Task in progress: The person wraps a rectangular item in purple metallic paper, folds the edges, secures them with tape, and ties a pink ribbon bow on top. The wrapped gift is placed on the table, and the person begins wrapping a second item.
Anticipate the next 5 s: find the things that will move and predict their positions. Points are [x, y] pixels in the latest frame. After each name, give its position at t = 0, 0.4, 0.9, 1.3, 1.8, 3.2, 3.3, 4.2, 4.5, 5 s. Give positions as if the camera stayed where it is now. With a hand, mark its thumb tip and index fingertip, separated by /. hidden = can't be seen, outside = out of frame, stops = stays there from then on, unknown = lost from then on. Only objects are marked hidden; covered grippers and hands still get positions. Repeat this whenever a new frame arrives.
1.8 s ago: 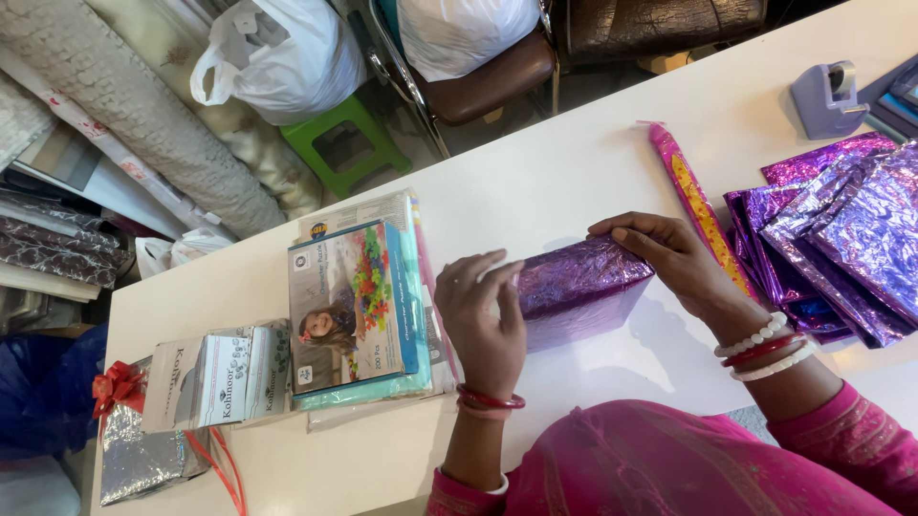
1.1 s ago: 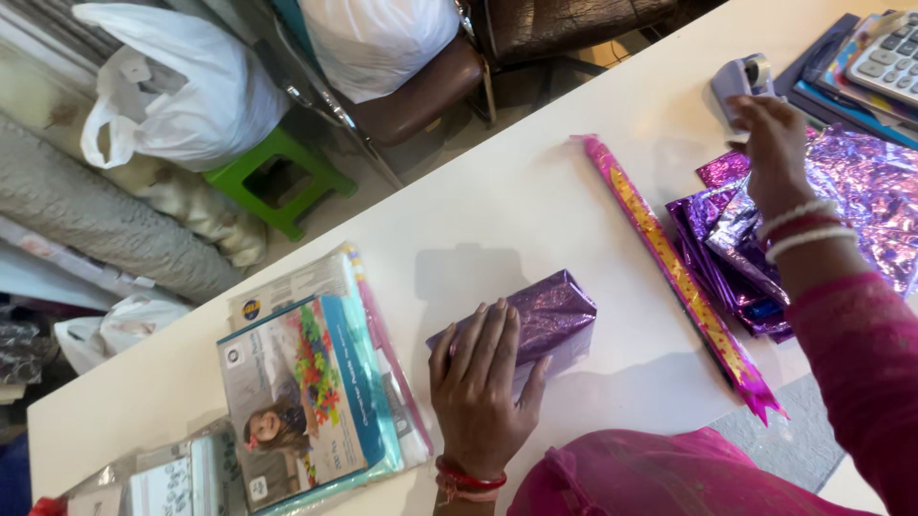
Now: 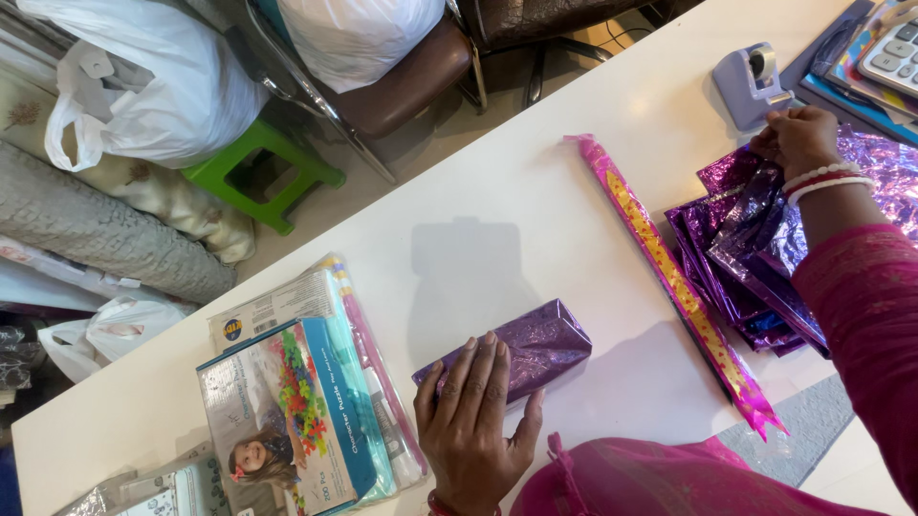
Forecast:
box wrapped in purple metallic paper: [514, 355] [516, 361] [516, 392] [520, 407] [523, 413] [505, 359] [505, 359] [508, 368] [507, 370] [510, 376]
left hand: [535, 391]/[503, 347] [536, 395]/[503, 352] [538, 414]/[503, 371] [541, 425]/[510, 386] [542, 435]/[515, 394] [520, 400]/[484, 359] [517, 401]/[483, 359] [523, 406]/[487, 365] stops
right hand: [770, 110]/[769, 118] [757, 119]/[760, 126] [580, 352]/[576, 346] [555, 366]/[562, 348] [553, 363]/[558, 318] [773, 77]/[777, 91] [772, 84]/[776, 91] [774, 106]/[772, 117] [772, 110]/[775, 122] [737, 130]/[742, 137]

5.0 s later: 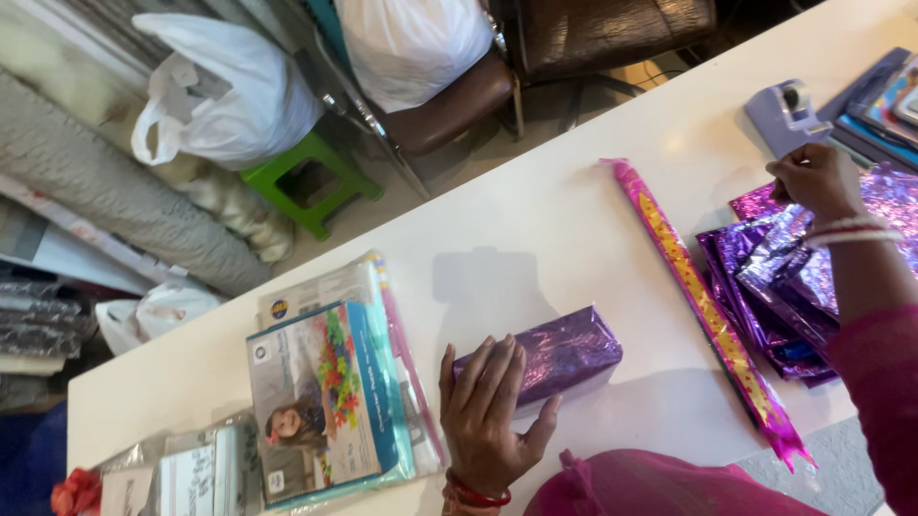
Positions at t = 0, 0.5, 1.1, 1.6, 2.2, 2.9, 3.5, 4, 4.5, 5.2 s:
box wrapped in purple metallic paper: [539, 361] [549, 401] [550, 419] [556, 388] [542, 335] [531, 345] [523, 343] stops
long pink and yellow ribbon packet: [706, 308] [706, 308] [706, 308] [706, 308] [706, 308] [706, 308] [668, 292] [638, 288] [641, 294] [637, 286]
left hand: [548, 396]/[519, 352] [485, 391]/[458, 345] [475, 399]/[460, 372] [479, 410]/[491, 391] [510, 386]/[474, 345] [507, 385]/[475, 353] [522, 454]/[522, 463] [645, 461]/[633, 399] [638, 455]/[630, 377] [637, 461]/[634, 390]
right hand: [767, 163]/[771, 169] [500, 393]/[504, 377] [503, 392]/[511, 353] [523, 350]/[547, 335] [615, 335]/[590, 310] [597, 347]/[585, 317] [698, 407]/[716, 372] [668, 382]/[666, 374] [656, 413]/[662, 398] [661, 424]/[650, 410]

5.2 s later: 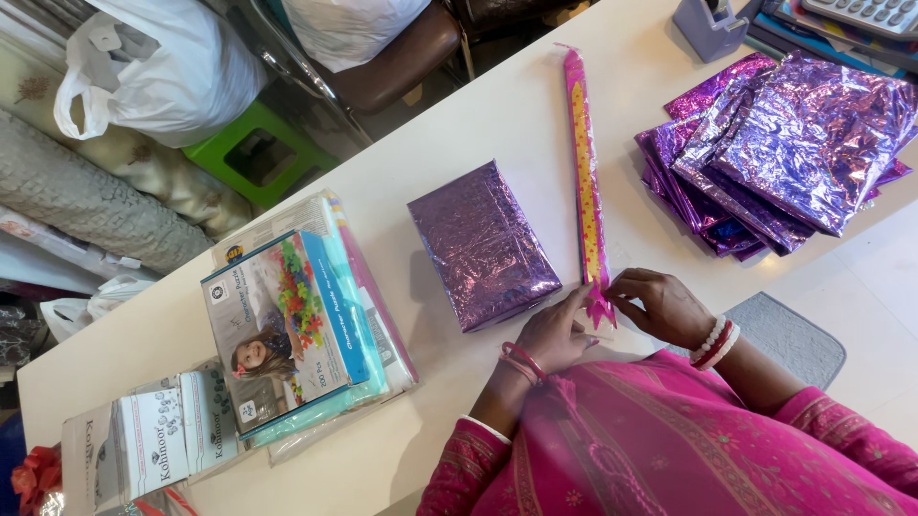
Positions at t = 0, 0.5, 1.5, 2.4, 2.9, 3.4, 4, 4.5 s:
pink ribbon pull bow: hidden hidden [599, 312] [593, 315] [592, 315] [583, 317] stops
left hand: [596, 342]/[589, 279] [594, 339]/[586, 281] [599, 322]/[595, 282] [601, 313]/[591, 296] [588, 316]/[591, 289] [580, 328]/[589, 297] [578, 332]/[568, 292] [578, 334]/[573, 295]
right hand: [615, 303]/[605, 293] [607, 310]/[599, 295] [608, 303]/[603, 299] [608, 302]/[603, 301] [607, 293]/[603, 299] [588, 297]/[577, 284] [586, 335]/[572, 302] [590, 326]/[585, 313]

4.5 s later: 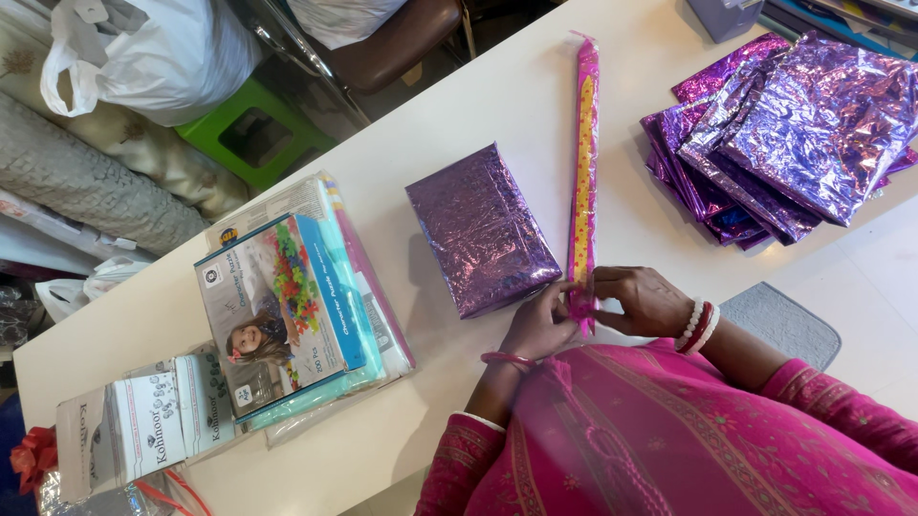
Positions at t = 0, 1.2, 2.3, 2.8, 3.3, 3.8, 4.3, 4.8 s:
pink ribbon pull bow: [579, 305] [596, 306] [627, 110] [520, 287] [495, 256] [495, 282] [487, 277] [491, 273]
left hand: [578, 323]/[575, 284] [605, 298]/[601, 277] [467, 264]/[472, 244] [488, 273]/[477, 253] [430, 277]/[436, 261] [410, 276]/[423, 288] [417, 270]/[455, 259] [433, 268]/[456, 262]
right hand: [591, 316]/[586, 302] [611, 286]/[607, 282] outside [505, 256]/[505, 249] [529, 210]/[541, 209] [523, 284]/[498, 273] [495, 302]/[483, 278] [500, 266]/[499, 262]

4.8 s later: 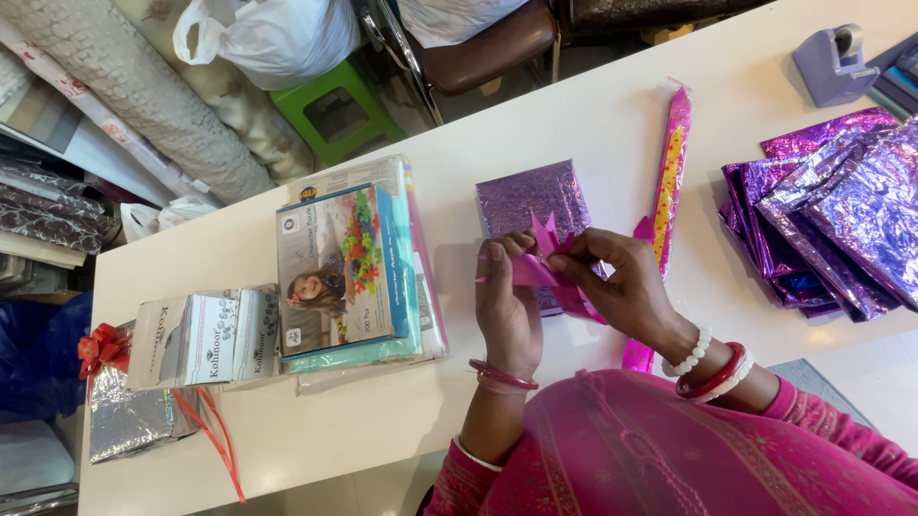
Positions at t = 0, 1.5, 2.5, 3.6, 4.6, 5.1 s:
pink ribbon pull bow: [548, 267] [540, 251] [559, 220] [548, 226] stops
left hand: [496, 248]/[519, 248] [550, 260]/[544, 250] [563, 221]/[560, 210] [551, 224]/[551, 213] [530, 225]/[517, 193] [560, 262]/[561, 258]
right hand: [557, 263]/[556, 259] [830, 225]/[842, 210] [831, 105]/[803, 118] [867, 92]/[857, 102] [675, 160]/[666, 159] [586, 260]/[561, 247]

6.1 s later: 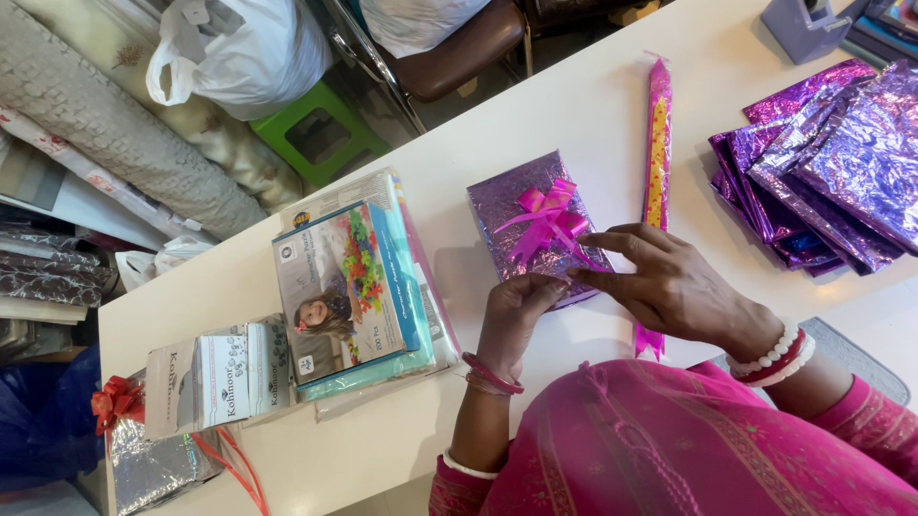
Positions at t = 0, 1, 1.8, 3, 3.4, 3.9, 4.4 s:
pink ribbon pull bow: [546, 219] [548, 211] [532, 204] [563, 221] [559, 233] [552, 232] [498, 193]
left hand: [560, 287]/[566, 287] [541, 240]/[539, 230] [540, 216]/[537, 196] [526, 225]/[545, 221] [524, 235]/[547, 228] [546, 243]/[548, 237] [488, 192]/[486, 205]
right hand: [609, 293]/[575, 271] [582, 214]/[577, 215] [550, 204]/[555, 199] [577, 218]/[559, 162] [564, 222]/[553, 191] [557, 230]/[558, 216] [496, 186]/[500, 178]

